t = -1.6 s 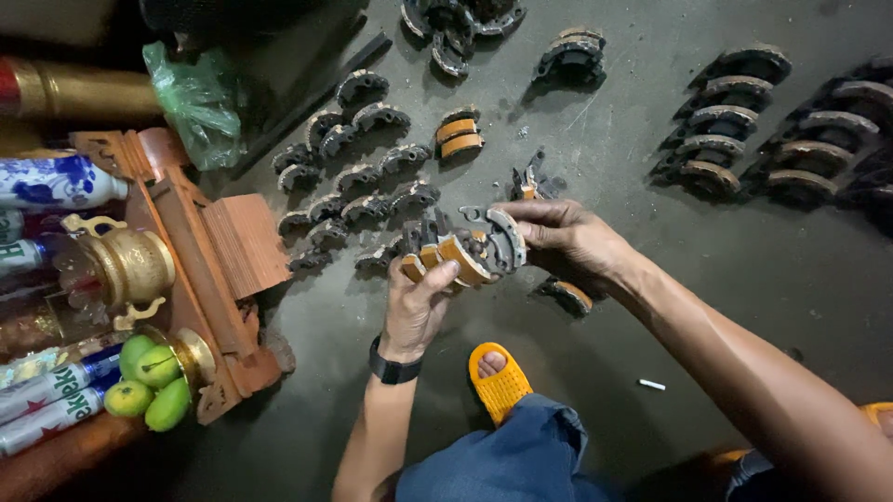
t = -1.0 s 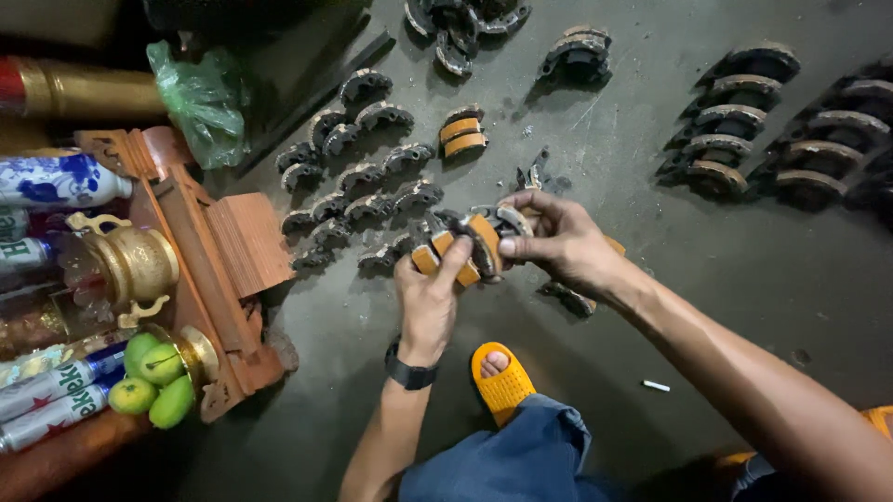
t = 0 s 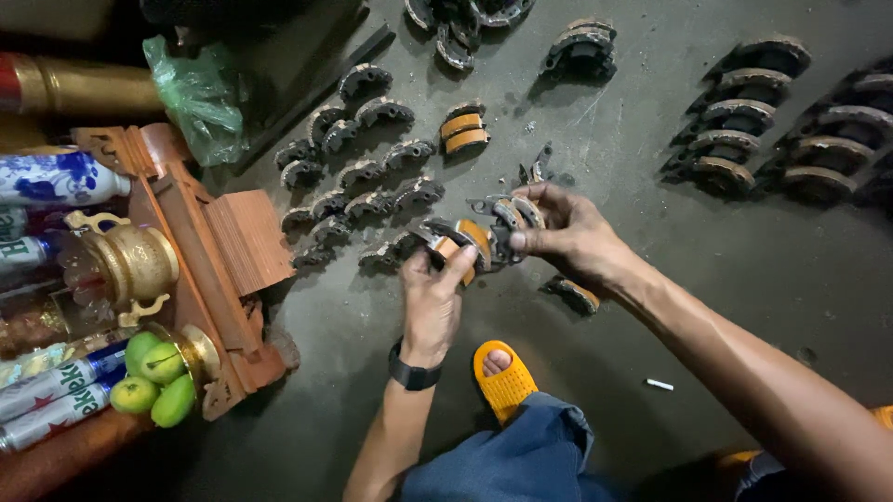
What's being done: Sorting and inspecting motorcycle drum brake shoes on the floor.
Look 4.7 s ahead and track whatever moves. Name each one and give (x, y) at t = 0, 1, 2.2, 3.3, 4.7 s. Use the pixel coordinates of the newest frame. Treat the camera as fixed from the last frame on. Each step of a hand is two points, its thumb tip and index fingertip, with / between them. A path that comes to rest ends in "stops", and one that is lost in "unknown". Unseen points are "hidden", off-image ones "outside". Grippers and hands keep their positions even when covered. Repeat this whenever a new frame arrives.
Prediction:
bunch of orange-lined brake shoes: (456, 247) (477, 237) (491, 248) (487, 247) (500, 249)
worn grey brake shoe: (527, 213) (560, 203) (569, 207) (627, 189) (651, 103)
worn brake shoe with pale rim: (508, 220) hidden (506, 222) (546, 207) (594, 158)
left hand: (468, 254)/(466, 239) (475, 226)/(479, 215) (480, 243)/(500, 211) (415, 260)/(476, 211) (438, 256)/(494, 214)
right hand: (516, 242)/(513, 195) (523, 224)/(537, 190) (533, 238)/(522, 214) (572, 219)/(552, 190) (639, 119)/(666, 87)

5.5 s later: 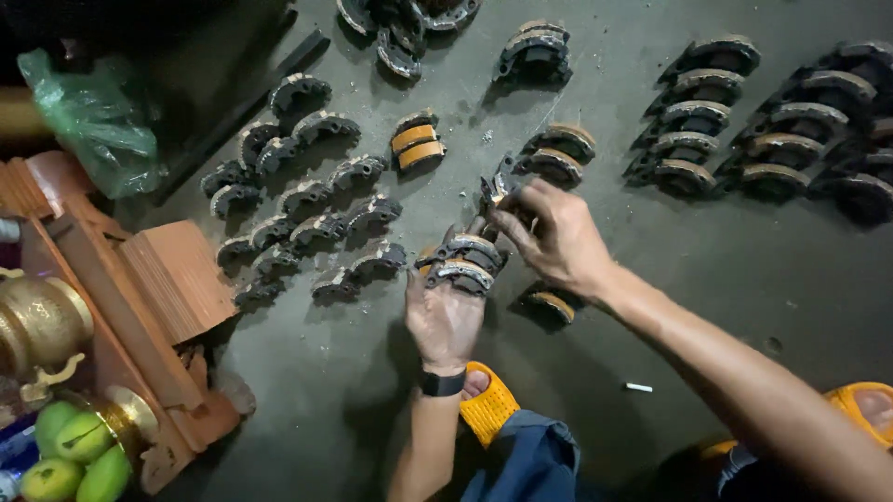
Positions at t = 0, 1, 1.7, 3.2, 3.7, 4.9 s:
bunch of orange-lined brake shoes: (465, 265) (404, 260) (430, 245) (424, 258) (422, 262) (452, 285)
grey brake shoe with orange lining: (494, 194) (458, 219) (417, 289) (411, 276) (411, 279) (444, 292)
silver-sided brake shoe: (508, 174) (508, 174) (508, 174) (419, 303) (418, 317) (445, 323)
worn curved brake shoe: (472, 250) (408, 242) (435, 216) (430, 211) (432, 212) (473, 227)
left hand: (407, 270)/(440, 234) (316, 293)/(398, 224) (337, 286)/(417, 226) (323, 275)/(404, 193) (323, 279)/(407, 200) (355, 268)/(457, 205)
right hand: (500, 215)/(509, 206) (493, 240)/(474, 195) (451, 312)/(453, 272) (456, 311)/(443, 291) (457, 319)/(450, 306) (508, 230)/(503, 213)

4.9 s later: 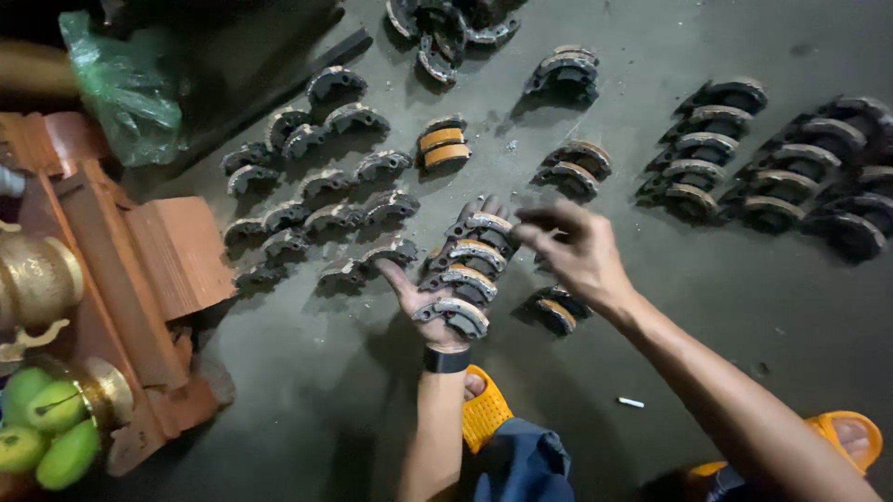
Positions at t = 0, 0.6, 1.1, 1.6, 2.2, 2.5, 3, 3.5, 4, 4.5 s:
bunch of orange-lined brake shoes: (465, 279) (459, 287) (463, 280) (515, 268) (527, 250) (525, 243) (502, 265) (494, 255) (501, 246) (496, 256)
worn curved brake shoe: (488, 226) (630, 118) (574, 144) (585, 139) stops
left hand: (370, 252)/(479, 202) (369, 264)/(469, 205) (379, 252)/(473, 199) (437, 223)/(534, 190) (465, 221)/(535, 210) (502, 229)/(538, 244) (490, 238)/(516, 226) (501, 247)/(504, 234) (511, 256)/(504, 248) (490, 240)/(501, 236)
right hand: (525, 231)/(520, 215) (661, 121)/(668, 111) (570, 176)/(573, 164) (524, 269)/(536, 236) (523, 269)/(537, 238) (532, 243)/(558, 215) (538, 235)/(555, 208) (546, 235)/(549, 196) (531, 243)/(525, 221) (533, 233)/(525, 220)

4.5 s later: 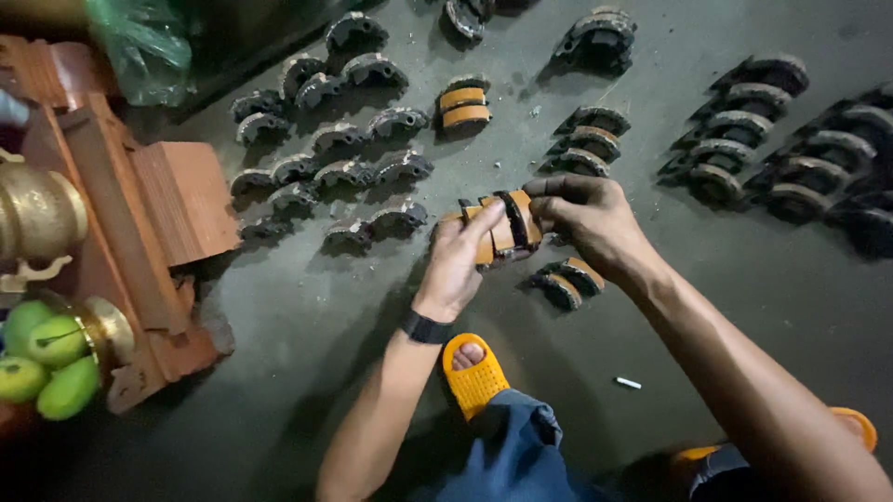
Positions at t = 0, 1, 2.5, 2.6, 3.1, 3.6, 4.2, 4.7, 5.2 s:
bunch of orange-lined brake shoes: (500, 227) (495, 232) (406, 211) (402, 208) (410, 206) (445, 207) (435, 216) (418, 218) (376, 200)
pair of orange-lined brake shoes: (463, 109) (463, 109) (457, 117) (452, 115) (462, 147) (497, 194) (483, 198) (459, 136) (454, 127)
left hand: (495, 210)/(505, 208) (456, 185)/(503, 210) (418, 207)/(416, 187) (414, 204)/(413, 186) (415, 199)/(412, 186) (451, 196)/(452, 180) (444, 207)/(449, 192) (422, 206)/(433, 193) (378, 192)/(393, 174)
right hand: (540, 205)/(531, 192) (529, 211)/(520, 205) (451, 145)/(441, 123) (446, 152)/(432, 128) (461, 168)/(480, 141) (518, 175)/(517, 176) (492, 208)/(494, 185) (476, 146)/(470, 114) (464, 97)/(463, 69)

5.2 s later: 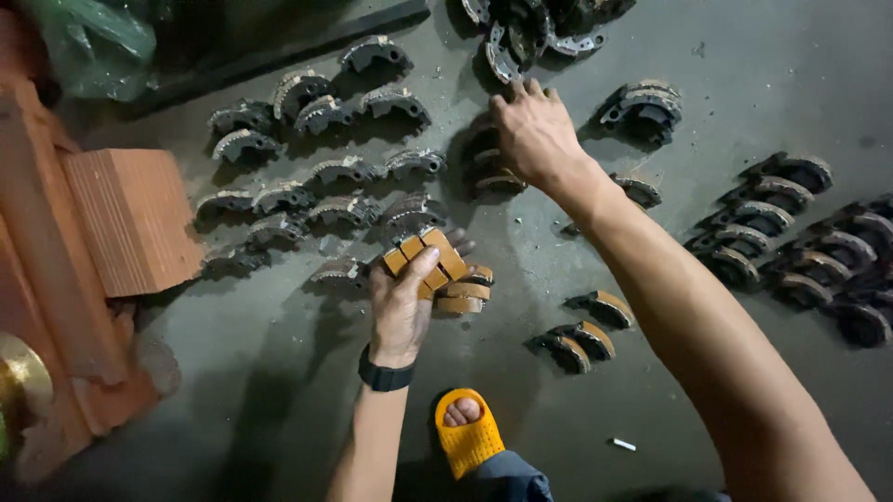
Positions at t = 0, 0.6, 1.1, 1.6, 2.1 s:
bunch of orange-lined brake shoes: (424, 261) (474, 249) (507, 293) (506, 297) (451, 314)
dark brake shoe with tan lining: (487, 132) (550, 220) (549, 280) (547, 286) (543, 160)
left hand: (431, 253)/(443, 231) (487, 253)/(488, 239) (514, 277)/(522, 255) (513, 277)/(519, 260) (466, 305)/(467, 280)
right hand: (501, 137)/(503, 107) (547, 254)/(560, 210) (574, 268)/(558, 262) (572, 274)/(555, 266) (552, 175)/(557, 148)

